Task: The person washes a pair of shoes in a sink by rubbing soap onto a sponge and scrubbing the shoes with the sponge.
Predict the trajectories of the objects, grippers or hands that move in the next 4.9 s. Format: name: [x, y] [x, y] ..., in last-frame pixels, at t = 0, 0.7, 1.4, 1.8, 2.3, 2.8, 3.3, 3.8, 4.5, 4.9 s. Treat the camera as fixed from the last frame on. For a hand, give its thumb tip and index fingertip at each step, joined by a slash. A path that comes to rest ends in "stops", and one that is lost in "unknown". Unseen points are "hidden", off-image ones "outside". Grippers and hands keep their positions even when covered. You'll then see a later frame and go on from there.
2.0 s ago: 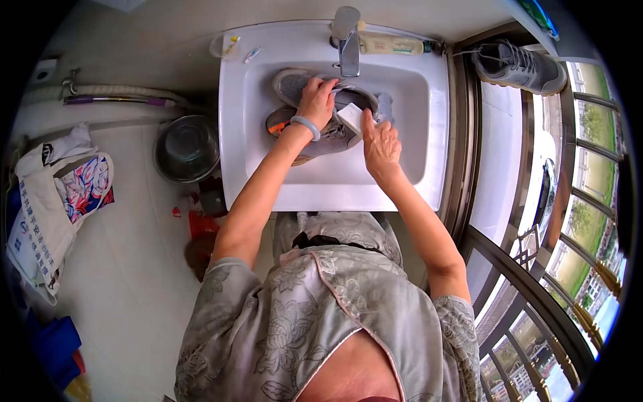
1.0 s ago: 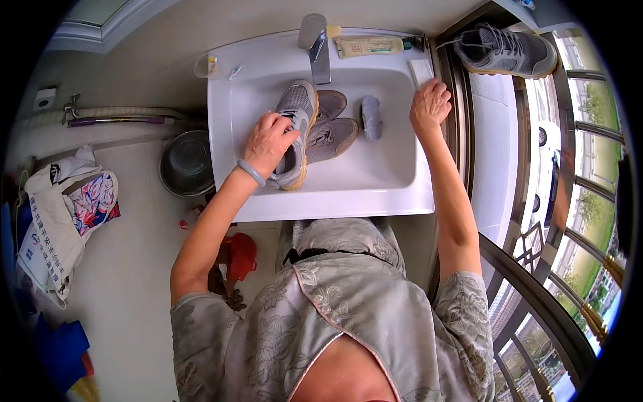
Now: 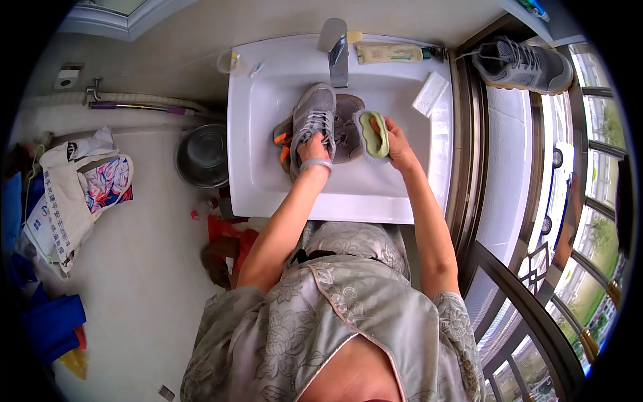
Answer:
light grey sneaker with tan sole: [314, 126] [308, 122] [308, 130] [313, 121] [311, 122] [326, 121] [327, 124] stops
white rectangular soap bar: [430, 94] [388, 113] [409, 92] [435, 75] [432, 96] stops
grey sponge with green handle: [373, 135] [355, 132] [355, 132] [355, 132] [357, 129] [381, 132] [338, 119] [352, 119] [340, 124] [360, 121]
left hand: [316, 128]/[311, 128] [305, 112]/[306, 115] [315, 135]/[305, 125] [312, 127]/[307, 119] [304, 112]/[311, 113] [320, 131]/[321, 125] [317, 96]/[339, 108] [314, 101]/[340, 112] [320, 105]/[338, 115] [319, 106]/[341, 114]
right hand: [373, 121]/[373, 119] [385, 115]/[397, 115] [410, 100]/[425, 82] [426, 79]/[445, 63] [346, 137]/[370, 125] [382, 124]/[390, 123] [330, 120]/[354, 116] [343, 118]/[361, 109] [332, 129]/[354, 109] [353, 117]/[372, 107]

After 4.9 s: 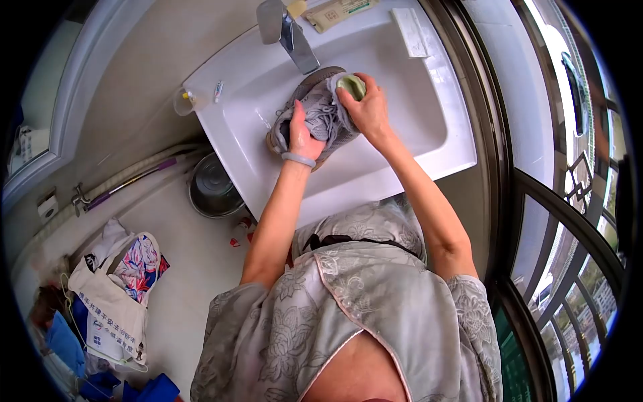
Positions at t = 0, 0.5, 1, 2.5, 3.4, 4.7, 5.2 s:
grey sponge with green handle: [349, 92] [348, 86] [334, 90] [321, 123] [315, 96] [348, 84] [372, 83]
left hand: [298, 97]/[325, 93] [296, 96]/[327, 92] [291, 94]/[325, 89] [290, 98]/[333, 104] [336, 124]/[325, 110] [338, 125]/[332, 113] [337, 126]/[336, 117]
right hand: [339, 91]/[354, 72] [341, 86]/[357, 69] [326, 92]/[341, 72] [314, 127]/[327, 108] [313, 104]/[319, 84] [346, 91]/[351, 72] [363, 84]/[375, 70]

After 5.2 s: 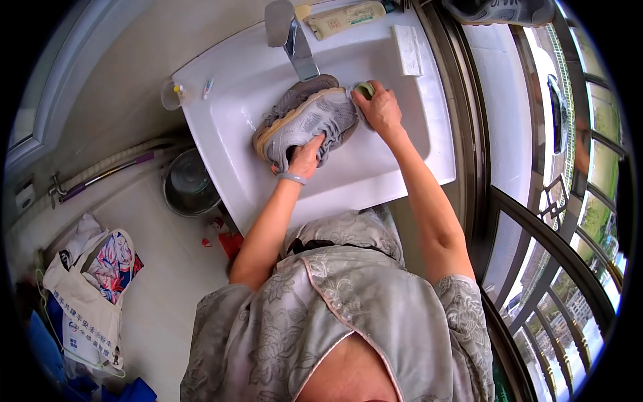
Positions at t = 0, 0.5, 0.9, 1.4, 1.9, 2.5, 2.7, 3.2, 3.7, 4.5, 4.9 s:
light grey sneaker with tan sole: [309, 124] [310, 122] [309, 120] [311, 118] [314, 111] [317, 113] [313, 125] [309, 124] [315, 121] [308, 123] [306, 109]
grey sponge with green handle: [363, 95] [365, 98] [321, 119] [309, 118] [313, 129] [362, 93] [344, 108] [347, 103] [355, 97] [331, 100] [295, 141]
left hand: [323, 134]/[321, 125] [322, 133]/[320, 124] [286, 111]/[318, 107] [275, 107]/[314, 106] [275, 98]/[310, 105] [327, 123]/[307, 138] [312, 97]/[300, 114] [310, 95]/[315, 102] [306, 92]/[321, 98] [294, 84]/[314, 90] [280, 77]/[301, 84]
right hand: [353, 96]/[366, 83] [356, 96]/[371, 86] [316, 126]/[324, 103] [302, 125]/[313, 103] [306, 131]/[322, 110] [357, 88]/[372, 80] [334, 112]/[353, 96] [338, 106]/[355, 93] [346, 101]/[364, 86] [323, 110]/[332, 88] [291, 149]/[302, 121]

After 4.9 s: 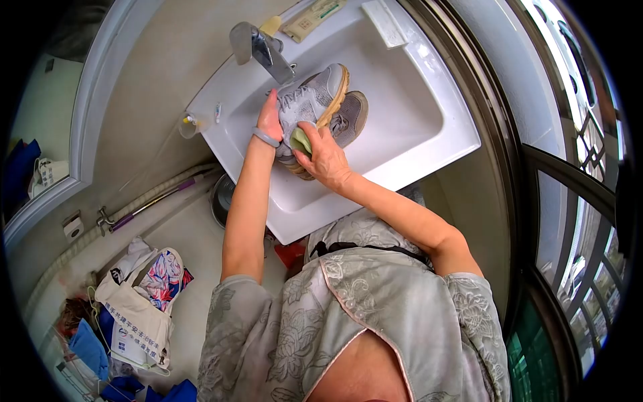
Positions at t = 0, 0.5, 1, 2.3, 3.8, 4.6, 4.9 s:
light grey sneaker with tan sole: [309, 109] [304, 112] [308, 112] [322, 118] [305, 134] [309, 132] [323, 137]
grey sponge with green handle: [300, 141] [301, 148] [305, 132] [352, 86] [331, 128] [329, 115] [261, 144]
left hand: [275, 86]/[299, 87] [293, 97]/[304, 98] [295, 99]/[303, 100] [340, 127]/[342, 117] [270, 142]/[287, 127] [283, 148]/[293, 140] [289, 147]/[293, 140]
right hand: [299, 149]/[301, 120] [298, 160]/[299, 135] [304, 144]/[301, 120] [349, 90]/[353, 72] [339, 136]/[318, 117] [333, 125]/[316, 104] [266, 148]/[250, 134]

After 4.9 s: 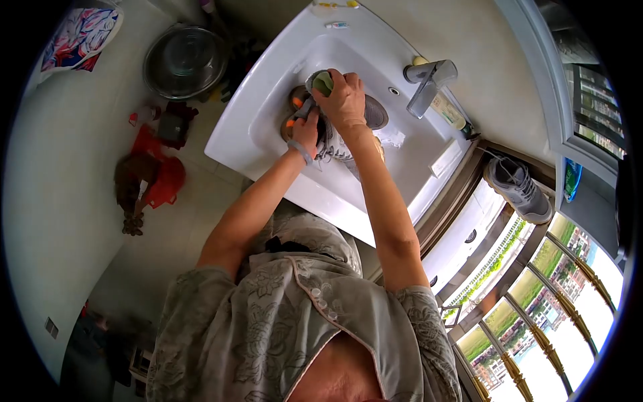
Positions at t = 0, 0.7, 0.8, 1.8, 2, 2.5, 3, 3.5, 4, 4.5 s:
light grey sneaker with tan sole: [340, 139] [330, 127] [336, 125] [353, 120] [353, 120] [356, 128] [349, 120] [354, 139] [350, 138] [342, 134]
grey sponge with green handle: [321, 84] [345, 118] [362, 138] [377, 133] [377, 133] [376, 135] [373, 137] [325, 85] [326, 90] [386, 161]
left hand: [316, 109]/[319, 108] [311, 108]/[319, 114] [316, 109]/[322, 114] [355, 70]/[345, 38] [363, 58]/[352, 26] [376, 100]/[379, 91] [354, 103]/[347, 108] [328, 106]/[329, 102] [324, 109]/[324, 104] [323, 110]/[323, 104]
right hand: [319, 92]/[331, 71] [338, 123]/[352, 103] [352, 139]/[367, 120] [370, 135]/[387, 121] [371, 135]/[388, 121] [369, 137]/[387, 124] [366, 141]/[385, 126] [321, 94]/[336, 73] [320, 99]/[335, 82] [376, 156]/[393, 149]

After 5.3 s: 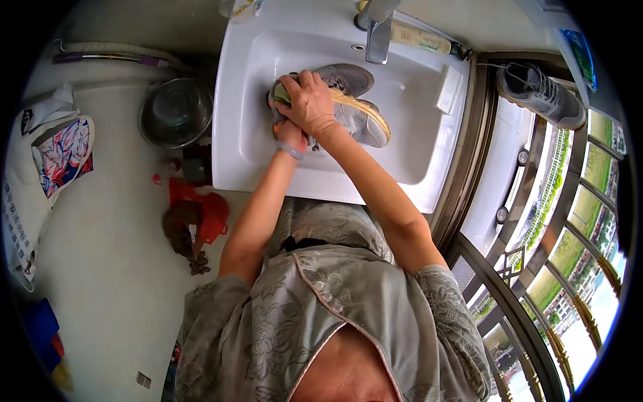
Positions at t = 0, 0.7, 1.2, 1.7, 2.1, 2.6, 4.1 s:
light grey sneaker with tan sole: [340, 116] [351, 103] [320, 114] [308, 112] [311, 113] [310, 123] [308, 122]
grey sponge with green handle: [282, 92] [413, 141] [384, 118] [377, 110] stops
left hand: [295, 101]/[298, 92] [350, 105]/[351, 97] [380, 130]/[375, 123] [354, 105]/[353, 105] [353, 111]/[358, 111] [354, 128]/[349, 118] [350, 126]/[348, 124]
right hand: [285, 104]/[288, 78] [423, 127]/[413, 121] [377, 113]/[387, 104] [375, 101]/[383, 103] [368, 107]/[380, 104] [372, 110]/[380, 97] [372, 119]/[372, 99]

